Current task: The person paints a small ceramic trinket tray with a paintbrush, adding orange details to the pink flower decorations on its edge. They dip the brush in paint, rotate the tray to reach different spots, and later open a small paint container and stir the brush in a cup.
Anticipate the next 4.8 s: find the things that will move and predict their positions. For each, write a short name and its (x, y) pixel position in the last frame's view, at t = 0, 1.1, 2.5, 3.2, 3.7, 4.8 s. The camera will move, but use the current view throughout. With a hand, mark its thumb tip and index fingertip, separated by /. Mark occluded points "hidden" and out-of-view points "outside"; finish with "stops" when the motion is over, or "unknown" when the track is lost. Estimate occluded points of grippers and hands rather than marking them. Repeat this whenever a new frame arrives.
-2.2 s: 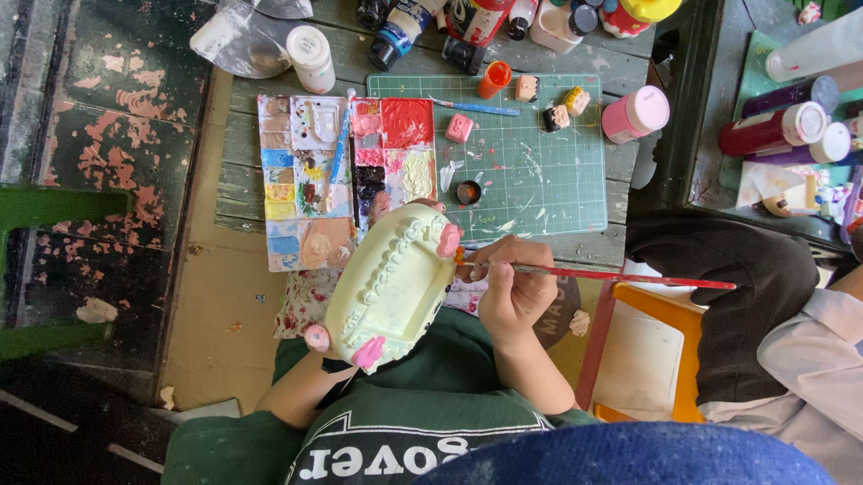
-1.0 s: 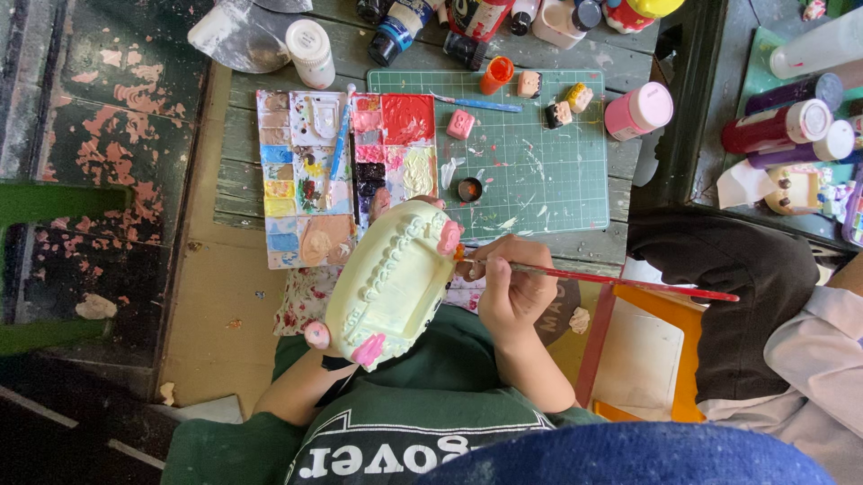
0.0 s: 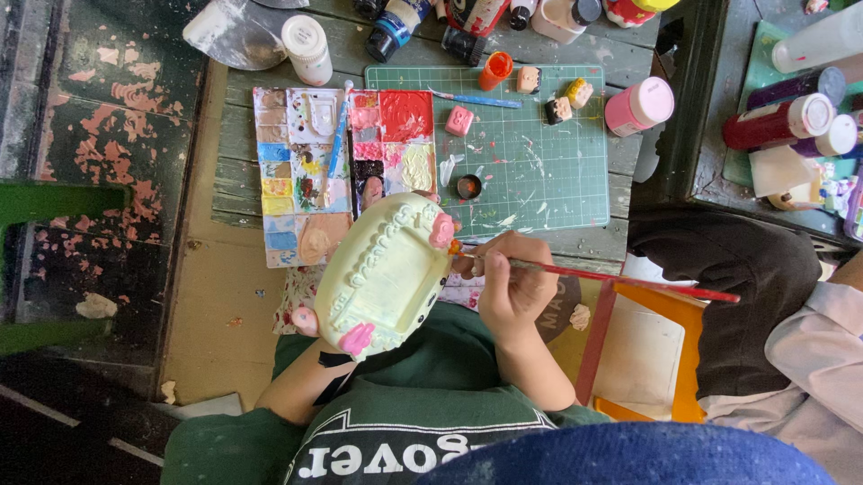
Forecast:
pale green ceramic trinket tray: hidden hidden (375, 260) (376, 256) (378, 258) (382, 279)
long red-handled paintbrush: (599, 276) (601, 283) (602, 268) (604, 266) (603, 256) (590, 266)

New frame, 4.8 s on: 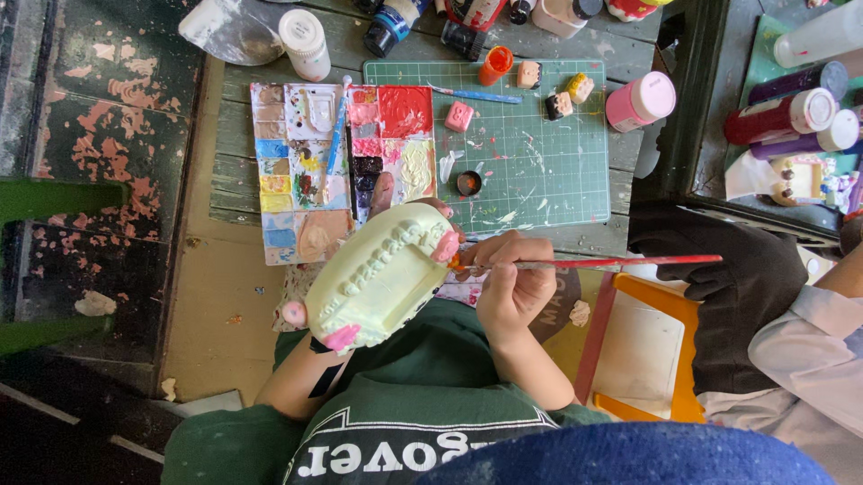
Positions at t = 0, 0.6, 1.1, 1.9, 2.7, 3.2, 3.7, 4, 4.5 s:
pale green ceramic trinket tray: (382, 276) (388, 283) (387, 282) (389, 279) (387, 277) (388, 276) (386, 276) (385, 273) (367, 240)
long red-handled paintbrush: (591, 263) (601, 276) (600, 279) (604, 269) (604, 272) (600, 297) (604, 286) (611, 278) (591, 268)
left hand: (349, 198)/(436, 201) (389, 191)/(446, 215) (388, 191)/(444, 214) (384, 194)/(439, 209) (380, 196)/(437, 210) (325, 316)/(398, 176) (330, 269)/(411, 200) (303, 319)/(391, 183) (278, 216)/(395, 167)
right hand: (505, 261)/(504, 256) (504, 260)/(505, 255) (503, 256)/(501, 253) (507, 248)/(507, 250) (509, 253)/(508, 253) (495, 261)/(496, 259) (502, 258)/(503, 256) (525, 252)/(523, 252) (546, 249)/(540, 242)

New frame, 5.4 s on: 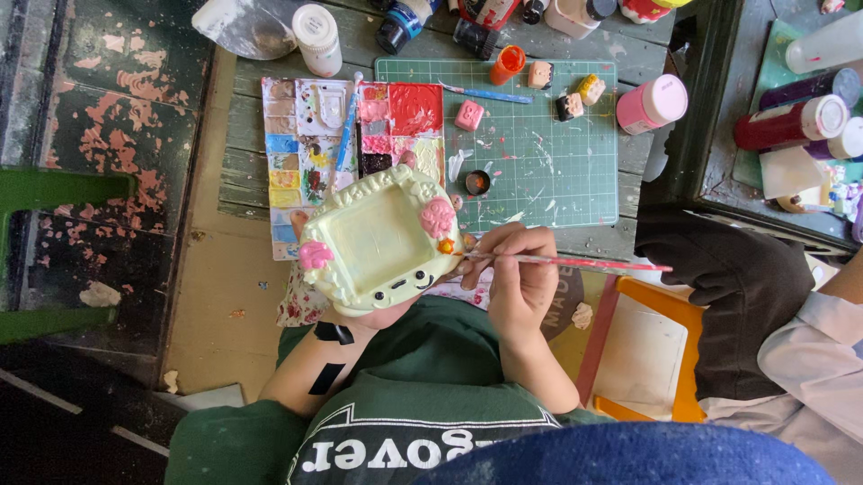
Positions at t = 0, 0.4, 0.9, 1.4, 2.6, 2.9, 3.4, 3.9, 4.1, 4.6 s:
pale green ceramic trinket tray: (379, 241) (382, 242) (381, 258) (379, 260) (379, 265) (384, 271) (384, 272) (390, 231) (428, 197) (499, 201)
long red-handled paintbrush: (562, 261) (556, 251) (550, 252) (549, 247) (568, 266) (568, 258) (569, 258) (587, 238) (612, 230) (609, 219)
left hand: (324, 218)/(404, 197) (346, 217)/(412, 200) (282, 280)/(367, 228) (278, 277)/(366, 203) (273, 277)/(393, 189) (273, 285)/(396, 183) (289, 275)/(409, 180) (302, 224)/(405, 161) (353, 175)/(439, 154) (459, 194)/(502, 162)
right hand: (503, 250)/(506, 249) (501, 248)/(500, 243) (520, 242)/(515, 239) (513, 242)/(519, 236) (521, 256)/(532, 249) (516, 248)/(526, 245) (517, 248)/(528, 243) (546, 215)/(545, 211) (568, 197)/(566, 194) (576, 194)/(569, 196)

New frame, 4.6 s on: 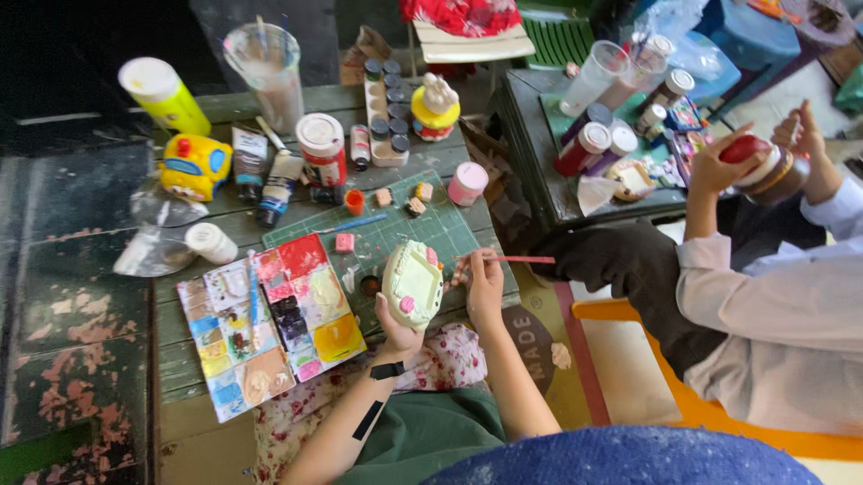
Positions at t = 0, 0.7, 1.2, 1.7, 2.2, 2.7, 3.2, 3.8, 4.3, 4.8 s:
pale green ceramic trinket tray: (413, 284) (410, 297) (405, 297) (405, 298) (405, 298) (406, 298) (403, 296) (396, 295) stops
long red-handled paintbrush: (510, 259) (477, 227) (469, 224) (470, 225) (474, 225) (475, 225) (494, 230) (495, 275) stops
left hand: (375, 293)/(403, 254) (414, 319)/(397, 301) (379, 313)/(401, 289) (379, 314)/(403, 291) (380, 315)/(404, 292) (380, 316)/(406, 290) (369, 313)/(401, 285) (344, 306)/(384, 275) stops
right hand: (475, 251)/(472, 255) (452, 246)/(454, 254) (444, 246)/(445, 253) (444, 247)/(446, 254) (449, 246)/(449, 255) (447, 251)/(447, 257) (463, 242)/(464, 246) (454, 276)/(459, 271) stops

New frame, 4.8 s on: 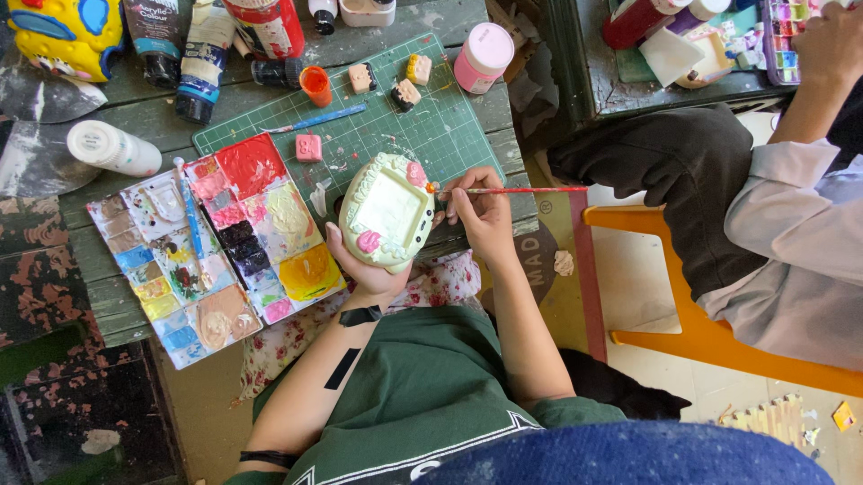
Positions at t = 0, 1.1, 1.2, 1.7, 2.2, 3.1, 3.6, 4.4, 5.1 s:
long red-handled paintbrush: (511, 190) (519, 177) (516, 177) (516, 177) (528, 180) (531, 186) (529, 182) (532, 183) (539, 183)
left hand: (325, 227)/(373, 185) (310, 211)/(393, 173) (310, 210)/(393, 176) (317, 211)/(392, 178) (333, 215)/(392, 178) (336, 215)/(392, 180) (334, 216)/(388, 178) (332, 215)/(396, 178) (320, 207)/(404, 173)
right hand: (456, 189)/(464, 185) (488, 184)/(494, 180) (484, 188)/(489, 184) (493, 180)/(496, 179) (477, 188)/(491, 182) (475, 192)/(486, 186) (476, 189)/(485, 182) (485, 184)/(494, 179) (521, 170)/(516, 170)

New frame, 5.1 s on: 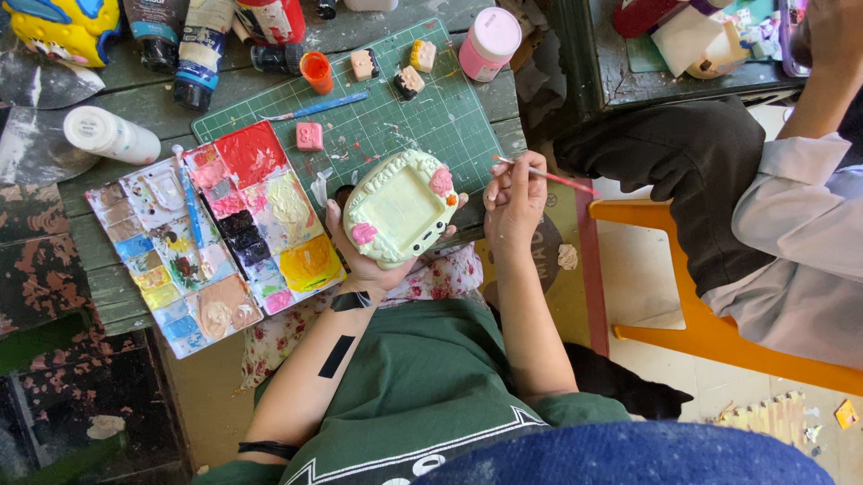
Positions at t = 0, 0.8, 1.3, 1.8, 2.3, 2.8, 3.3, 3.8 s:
left hand: (321, 198)/(407, 164) (331, 213)/(401, 170) (341, 214)/(408, 176) (322, 200)/(402, 168) (328, 197)/(407, 164) (317, 207)/(405, 169) (328, 192)/(401, 172) (333, 190)/(402, 173)

